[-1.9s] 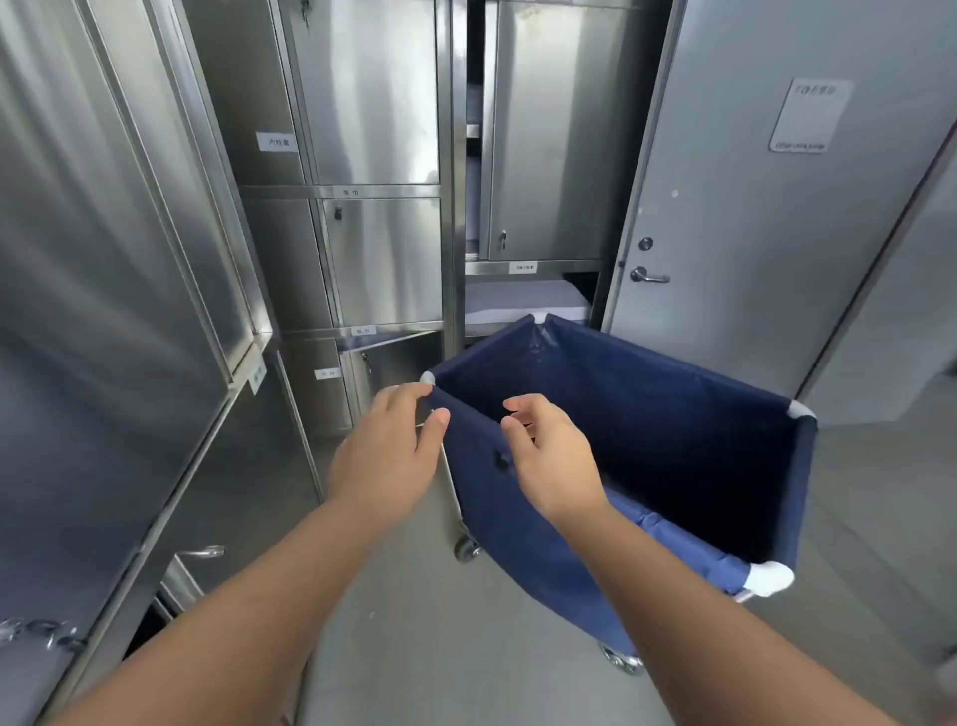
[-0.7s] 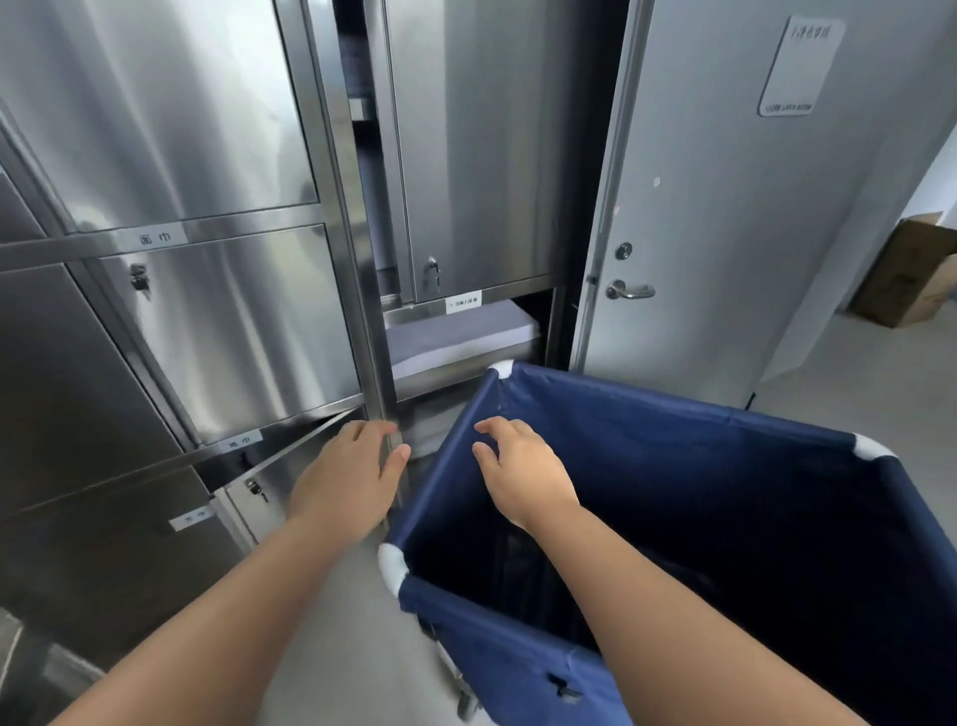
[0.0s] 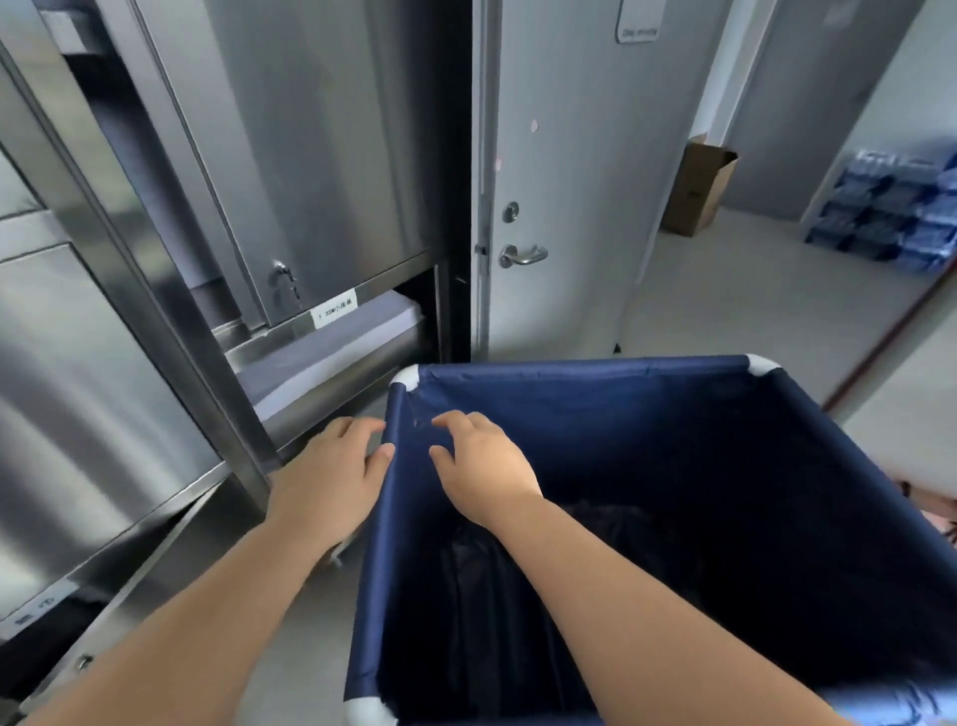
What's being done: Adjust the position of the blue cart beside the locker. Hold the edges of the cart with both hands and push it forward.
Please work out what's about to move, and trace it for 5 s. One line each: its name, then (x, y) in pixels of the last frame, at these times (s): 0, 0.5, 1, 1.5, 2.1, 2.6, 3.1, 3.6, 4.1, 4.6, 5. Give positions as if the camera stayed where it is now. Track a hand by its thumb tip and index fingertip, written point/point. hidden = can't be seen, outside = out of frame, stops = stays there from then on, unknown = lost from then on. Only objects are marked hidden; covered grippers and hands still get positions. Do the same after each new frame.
blue fabric laundry cart: (636, 546) (636, 546) (636, 546) (636, 546) (636, 546) (636, 546) (605, 524) (639, 535) (705, 555) (749, 536) (775, 535)
left hand: (386, 441)/(381, 419) (412, 419)/(415, 399) (426, 412)/(432, 397) (413, 436)/(429, 429) (404, 482)/(432, 472) (377, 493)/(419, 487) (375, 496)/(393, 489) (392, 536)/(403, 507) (462, 583)/(464, 542) (548, 569)/(571, 533) (626, 591)/(620, 550)
right hand: (437, 442)/(439, 415) (456, 444)/(465, 422) (456, 429)/(468, 413) (435, 448)/(454, 440) (409, 505)/(439, 495) (377, 514)/(425, 515) (376, 563)/(407, 554) (404, 646)/(423, 628) (508, 698)/(529, 688) (562, 586)/(623, 592) (644, 610)/(683, 609)

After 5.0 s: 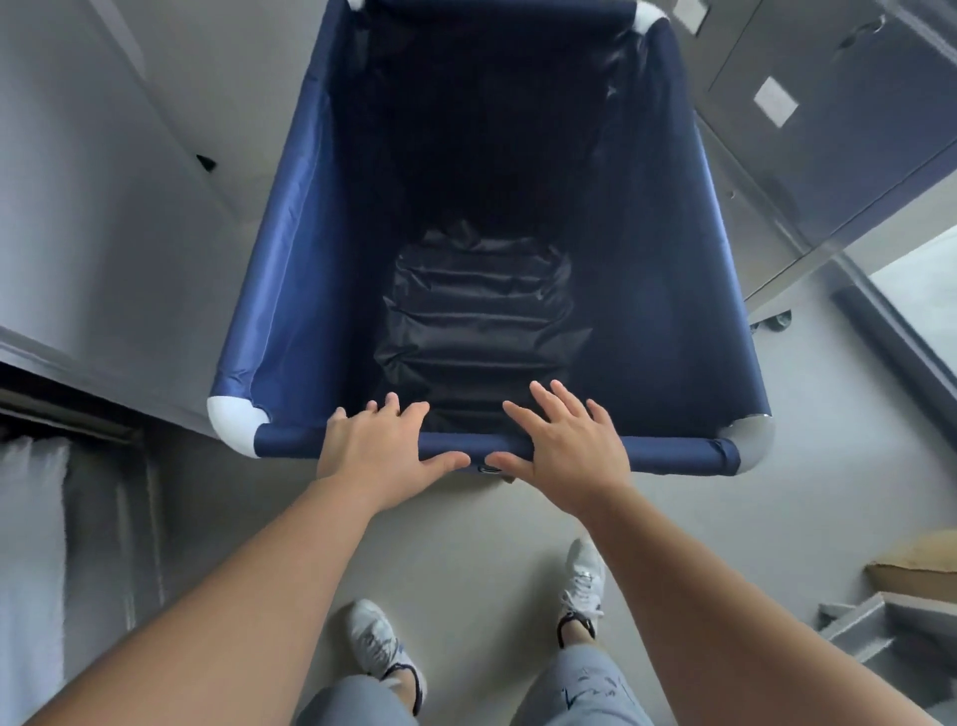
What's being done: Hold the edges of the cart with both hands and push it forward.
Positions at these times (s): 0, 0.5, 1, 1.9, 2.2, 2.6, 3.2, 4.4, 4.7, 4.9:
blue fabric laundry cart: (493, 240) (589, 208) (608, 218) (704, 203) (707, 196) (660, 179) (591, 136) outside outside outside
left hand: (465, 452)/(421, 404) (610, 418)/(531, 389) (646, 401)/(576, 398) (701, 364)/(642, 408) (709, 358)/(681, 405) (651, 343)/(630, 361) (586, 291)/(585, 322) (489, 128)/(465, 171) (465, 91)/(438, 137) (440, 73)/(416, 117)
right hand: (492, 449)/(509, 396) (634, 408)/(620, 358) (677, 379)/(667, 335) (745, 350)/(758, 356) (760, 327)/(784, 342) (722, 297)/(739, 304) (651, 244)/(651, 254) (516, 110)/(520, 121) (490, 80)/(496, 93) (468, 58)/(475, 72)

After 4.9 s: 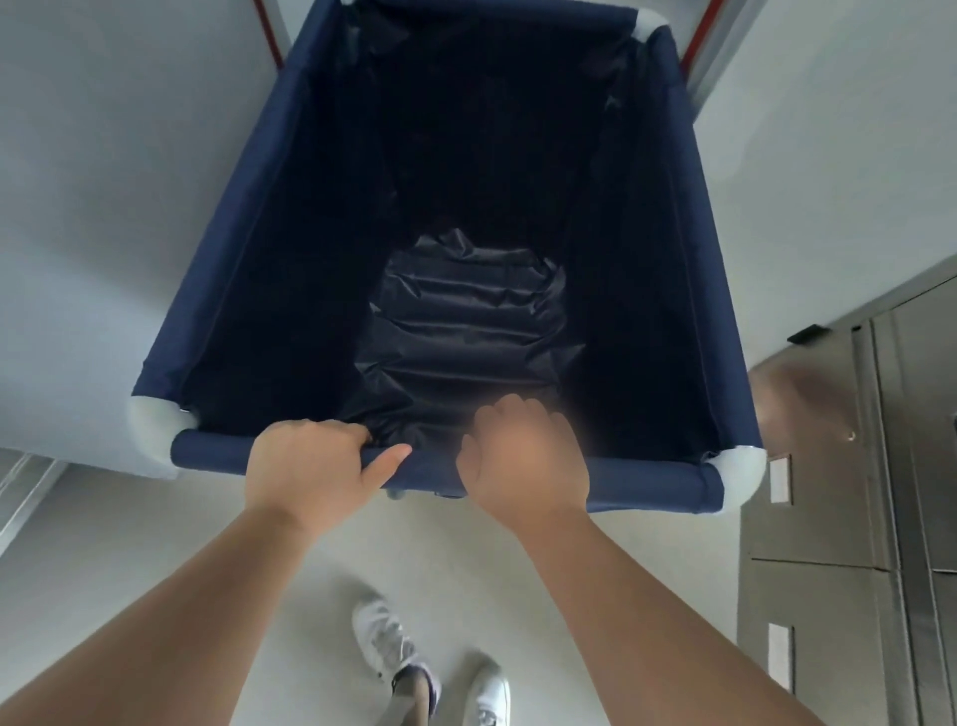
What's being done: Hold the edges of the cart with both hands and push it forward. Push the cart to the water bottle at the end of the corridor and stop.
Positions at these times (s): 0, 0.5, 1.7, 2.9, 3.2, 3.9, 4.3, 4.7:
blue fabric laundry cart: (467, 254) (459, 122) outside outside outside outside outside outside
left hand: (401, 445)/(360, 452) (417, 268)/(379, 294) (436, 27)/(402, 56) outside outside outside outside outside
right hand: (475, 432)/(492, 437) (478, 270)/(496, 282) (480, 39)/(490, 63) outside outside outside outside outside

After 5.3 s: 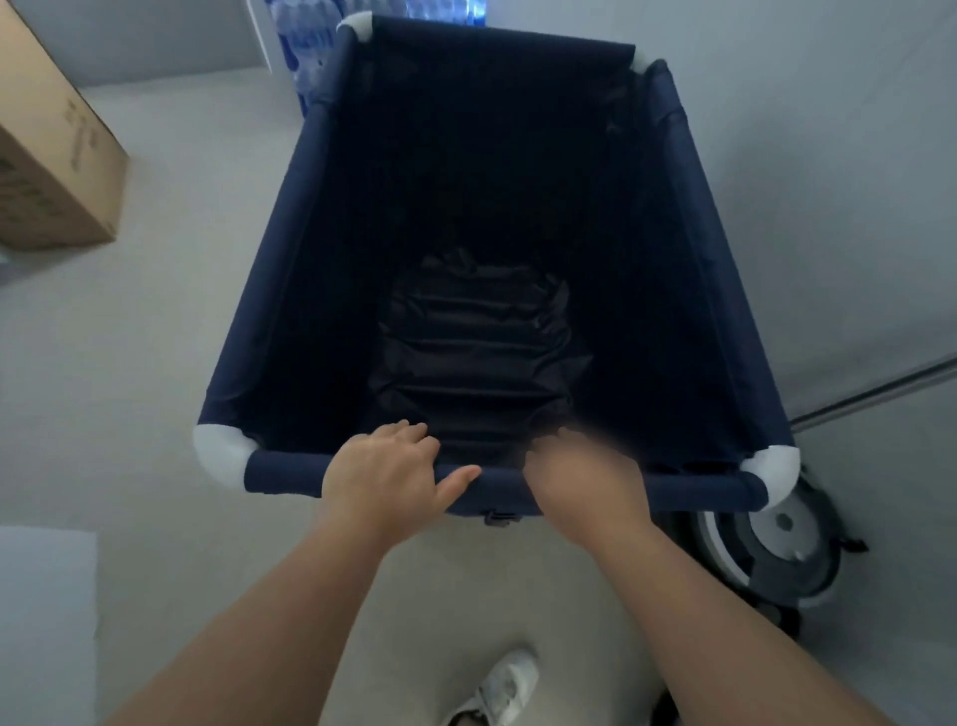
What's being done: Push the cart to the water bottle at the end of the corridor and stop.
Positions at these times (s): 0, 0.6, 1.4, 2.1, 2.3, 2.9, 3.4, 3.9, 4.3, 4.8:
blue fabric laundry cart: (496, 269) (509, 168) (527, 78) (566, 32) (564, 24) (549, 7) outside outside outside outside
left hand: (473, 461)/(432, 452) (514, 313)/(461, 345) (552, 202)/(510, 229) (611, 139)/(579, 166) (614, 130)/(583, 157) (593, 109)/(563, 133) (583, 88)/(553, 113) (570, 85)/(543, 105) (564, 71)/(539, 94) (560, 68)/(534, 91)
right hand: (532, 446)/(537, 446) (561, 310)/(579, 344) (591, 200)/(605, 227) (639, 136)/(654, 152) (643, 126)/(656, 141) (620, 106)/(634, 121) (607, 87)/(619, 112) (599, 75)/(610, 101) (590, 68)/(604, 89) (585, 67)/(598, 85)

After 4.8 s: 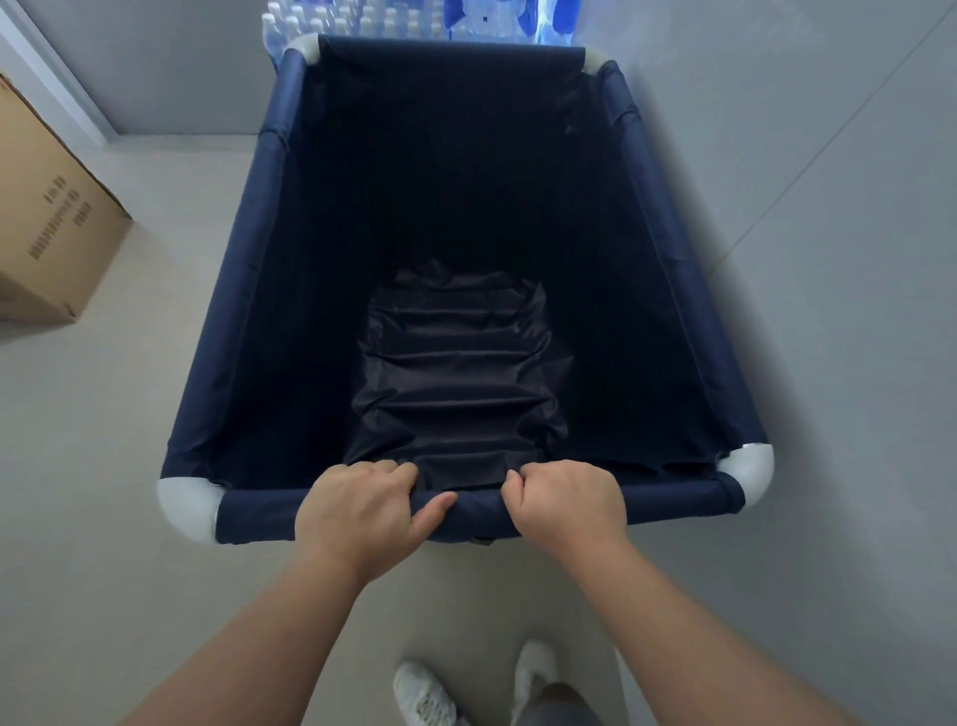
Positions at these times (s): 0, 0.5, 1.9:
left hand: (448, 490)/(402, 505) (449, 485)/(401, 499) (460, 479)/(417, 488)

